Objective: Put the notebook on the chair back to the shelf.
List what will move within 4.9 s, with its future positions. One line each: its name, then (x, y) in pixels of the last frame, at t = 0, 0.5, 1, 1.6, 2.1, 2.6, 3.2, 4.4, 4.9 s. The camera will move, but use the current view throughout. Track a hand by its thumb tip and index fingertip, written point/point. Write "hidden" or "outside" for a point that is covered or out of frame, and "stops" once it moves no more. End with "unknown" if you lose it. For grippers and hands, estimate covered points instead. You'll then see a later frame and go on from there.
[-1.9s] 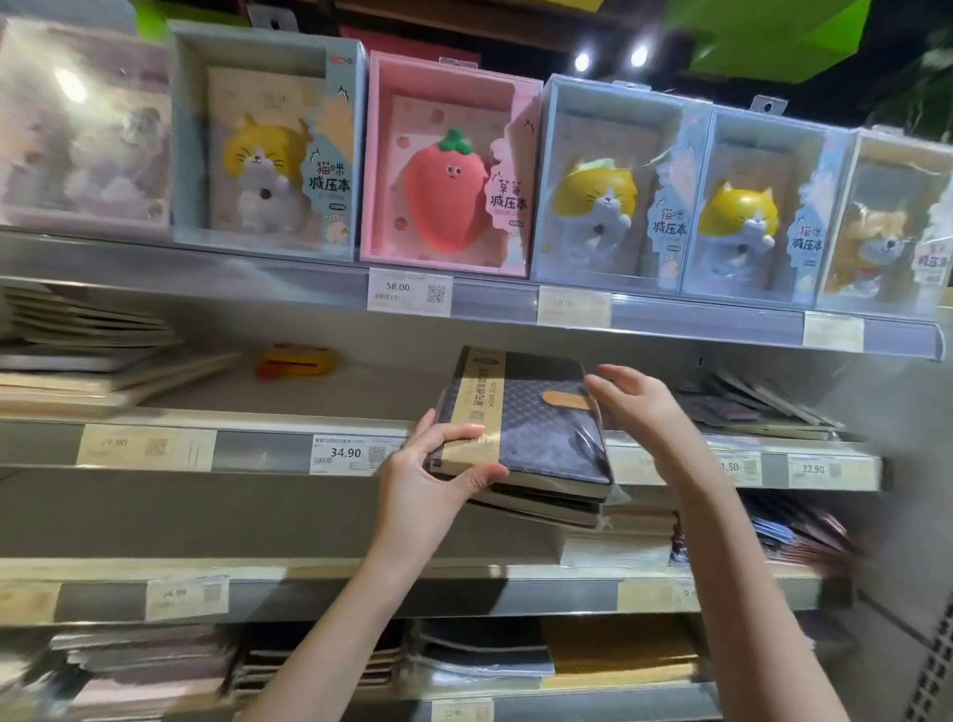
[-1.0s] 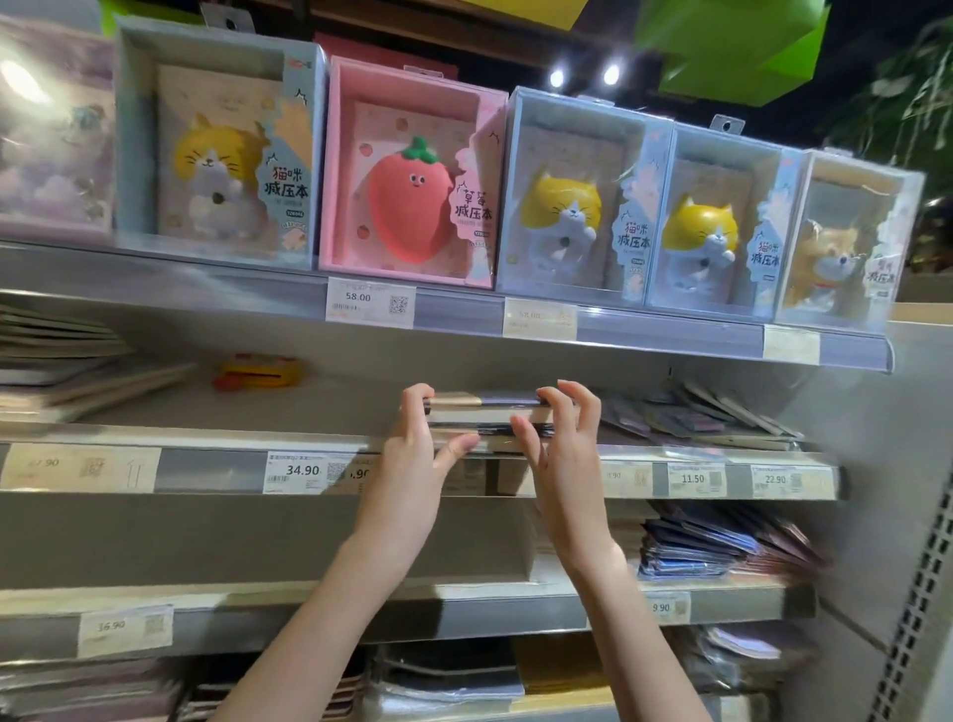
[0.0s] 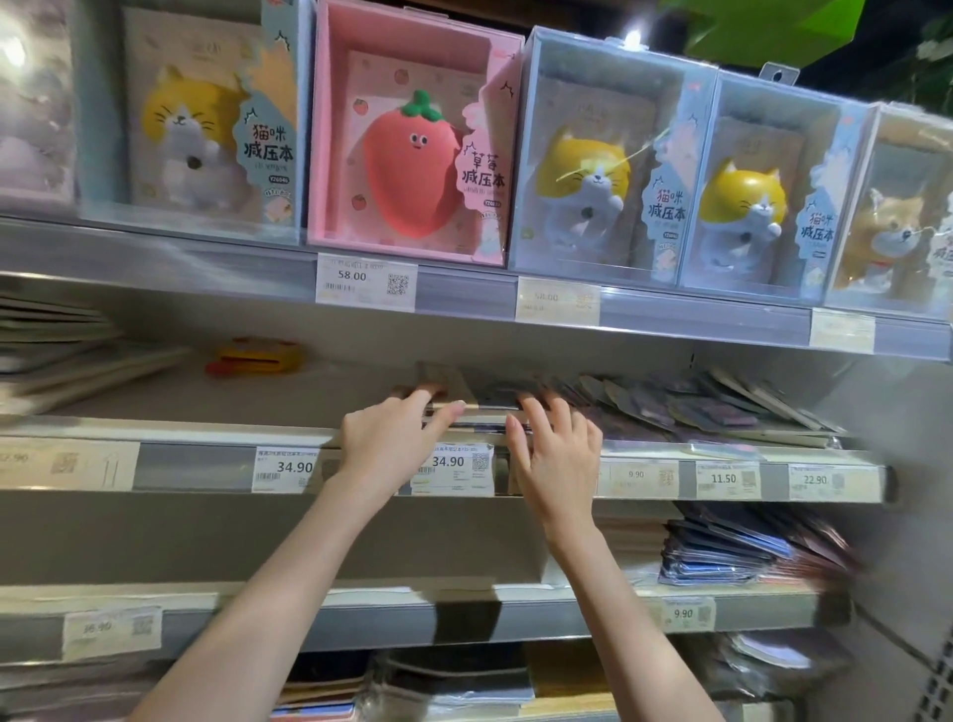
left hand: (463, 393)/(437, 382) (433, 425)/(420, 398) (364, 543)/(371, 493) outside outside outside outside outside outside
right hand: (516, 415)/(524, 406) (509, 430)/(526, 398) (433, 558)/(463, 503) outside outside outside outside outside outside

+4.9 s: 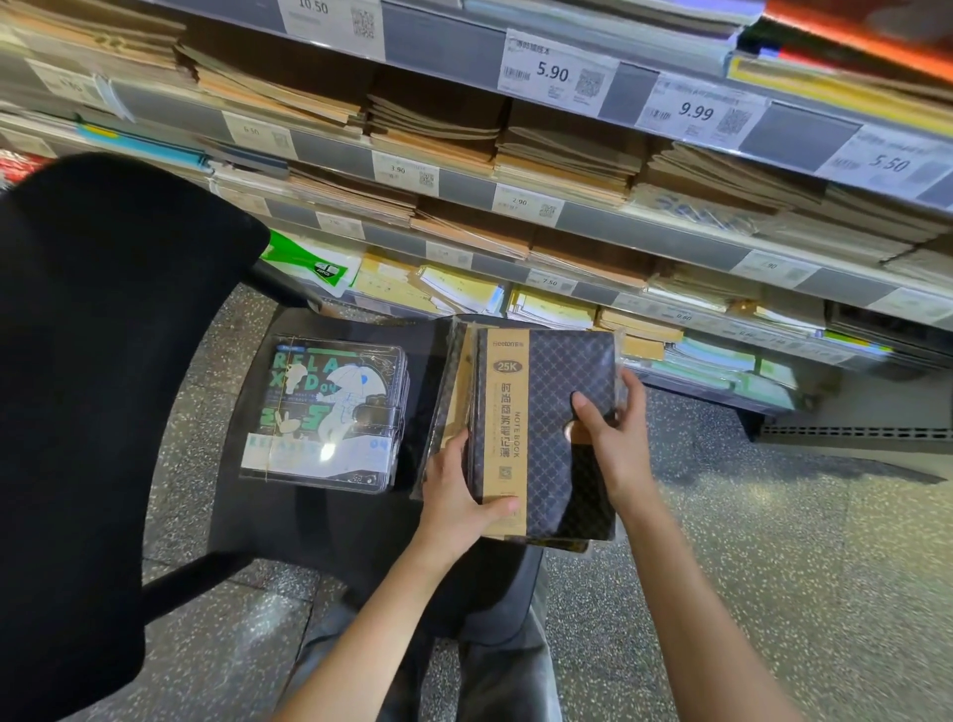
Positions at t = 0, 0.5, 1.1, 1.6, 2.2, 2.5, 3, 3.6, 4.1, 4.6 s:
second pair of dark patterned notebooks: (545, 435) (583, 392) hidden hidden hidden hidden hidden hidden hidden hidden
left hand: (520, 497)/(467, 422) (542, 475)/(487, 384) unknown
right hand: (575, 395)/(609, 364) (630, 348)/(687, 303) unknown

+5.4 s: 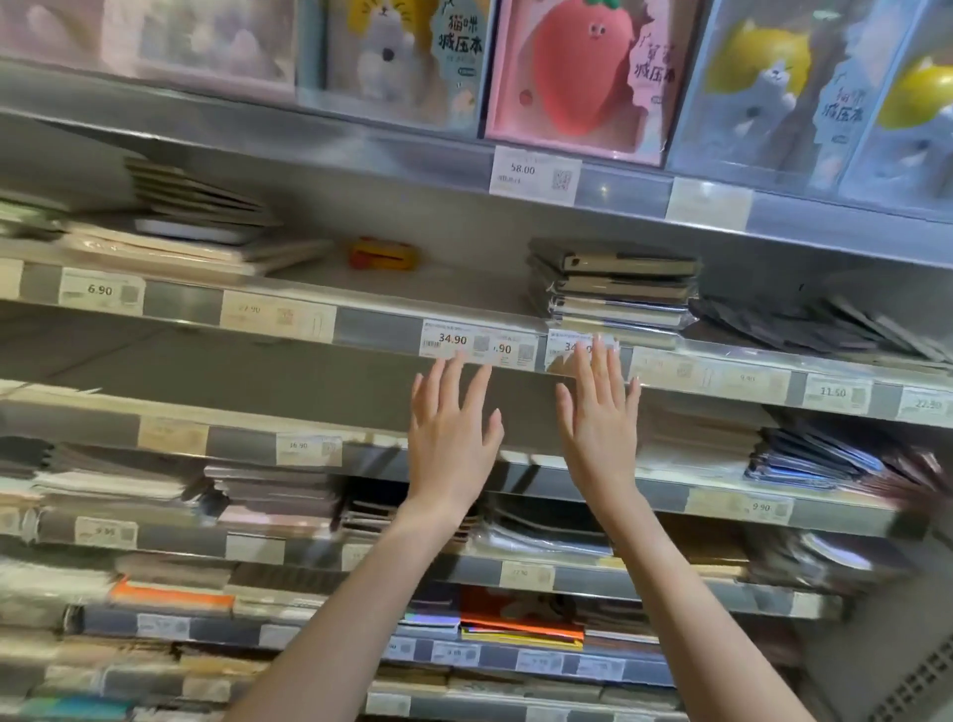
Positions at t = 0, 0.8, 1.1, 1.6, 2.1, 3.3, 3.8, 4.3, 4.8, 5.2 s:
third pair of dark patterned notebooks: hidden outside outside outside outside outside outside (433, 651) (484, 519) (490, 379)
left hand: (493, 407)/(483, 363) (389, 680)/(385, 633) outside outside outside outside outside (400, 709)/(369, 612) (443, 568)/(403, 466) (459, 437)/(406, 331)
right hand: (562, 382)/(585, 339) (442, 628)/(459, 585) outside/(434, 688) outside outside outside outside/(460, 701) (458, 616)/(501, 573) (512, 476)/(564, 433) (524, 328)/(571, 284)

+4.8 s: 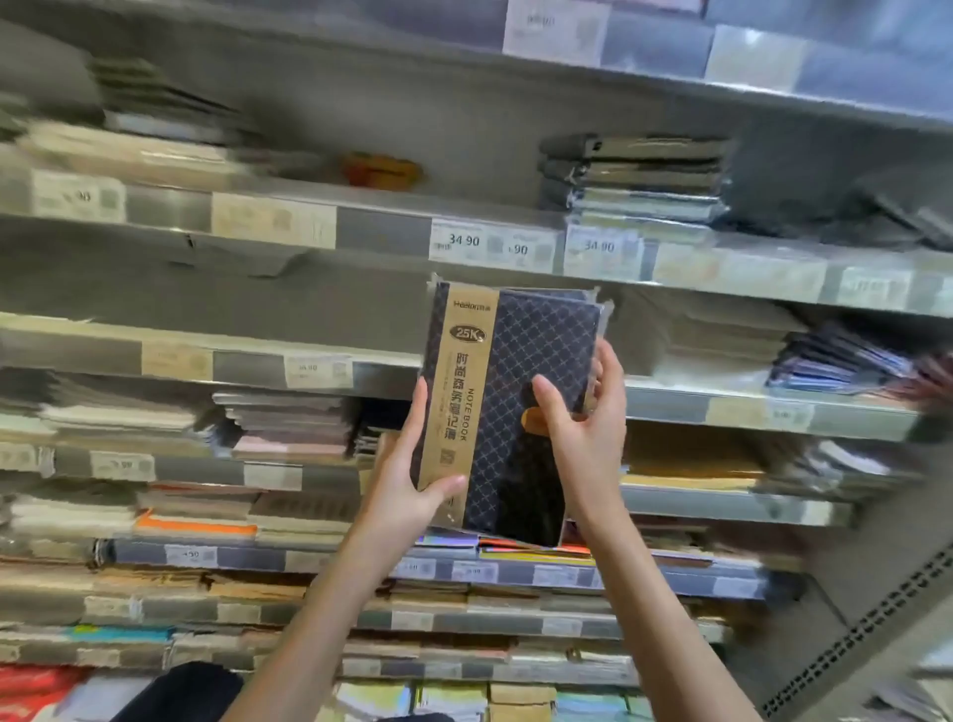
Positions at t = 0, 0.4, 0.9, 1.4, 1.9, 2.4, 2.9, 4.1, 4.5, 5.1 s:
third pair of dark patterned notebooks: (509, 412) (512, 262) (489, 201) (490, 187) (500, 145) (502, 145) (511, 130) (497, 128) (501, 170) (500, 193)
left hand: (467, 469)/(421, 366) (479, 331)/(417, 215) (456, 228)/(401, 165) (482, 239)/(434, 169) (494, 144)/(452, 119) (477, 152)/(452, 101) (474, 99)/(447, 75) (490, 134)/(468, 90) (490, 173)/(469, 125) (489, 191)/(465, 160)
right hand: (535, 372)/(588, 330) (547, 208)/(597, 159) (535, 158)/(552, 131) (549, 142)/(540, 135) (509, 221)/(554, 129) (538, 169)/(569, 94) (581, 135)/(598, 101) (543, 148)/(559, 96) (528, 188)/(549, 140) (539, 204)/(544, 177)

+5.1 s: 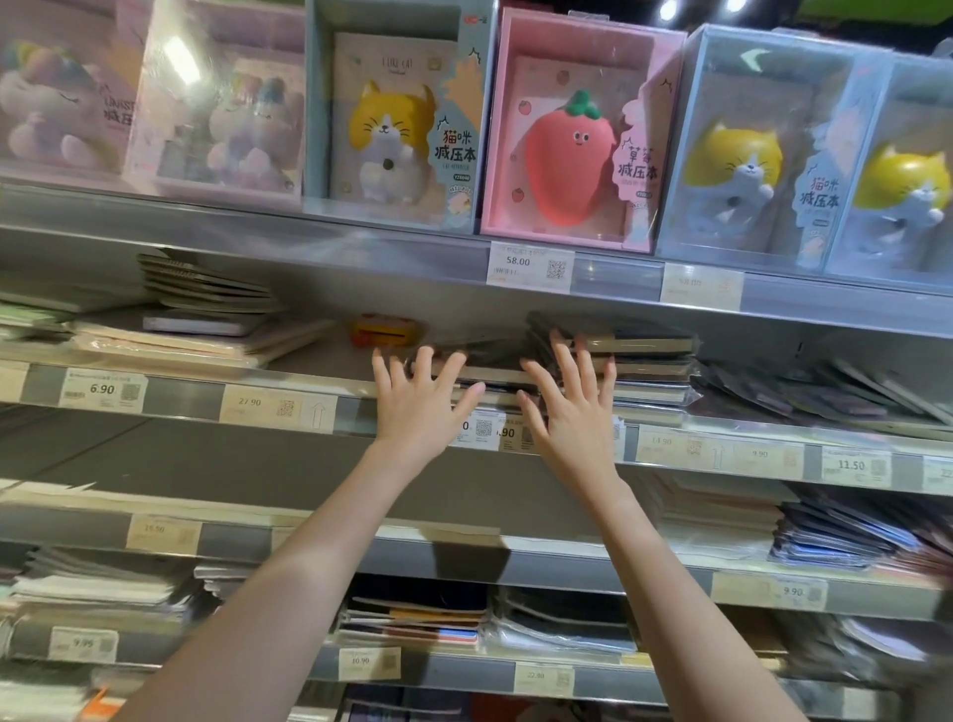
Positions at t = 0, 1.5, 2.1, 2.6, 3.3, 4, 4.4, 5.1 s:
single dark patterned notebook: hidden outside outside outside outside outside outside (486, 607)
left hand: (478, 380)/(457, 347) outside/(391, 706) outside outside outside outside outside (465, 679)/(420, 584)
right hand: (524, 388)/(529, 361) outside/(446, 679) outside outside outside outside outside (507, 603)/(521, 555)

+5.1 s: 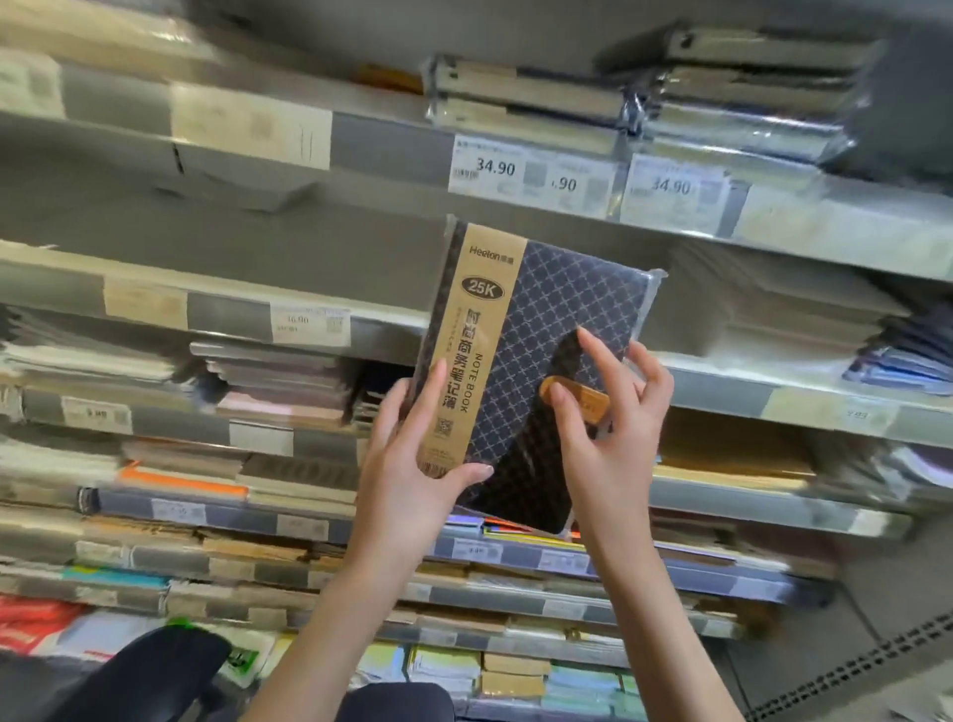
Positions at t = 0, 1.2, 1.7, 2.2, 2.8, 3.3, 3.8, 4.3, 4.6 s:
single dark patterned notebook: (529, 378) (760, 61) (829, 2) outside (778, 26) (771, 23) (777, 15) stops
left hand: (493, 458)/(446, 351) (785, 97)/outside (836, 22)/outside outside outside/(683, 12) (752, 7)/(672, 19) (662, 125)/(626, 33) (505, 272)/(476, 185) (377, 408)/(354, 338)
right hand: (548, 385)/(573, 331) outside outside outside (834, 27)/(846, 38) (806, 55)/(838, 70) (748, 148)/(827, 90) (581, 278)/(635, 222) (462, 400)/(511, 346)

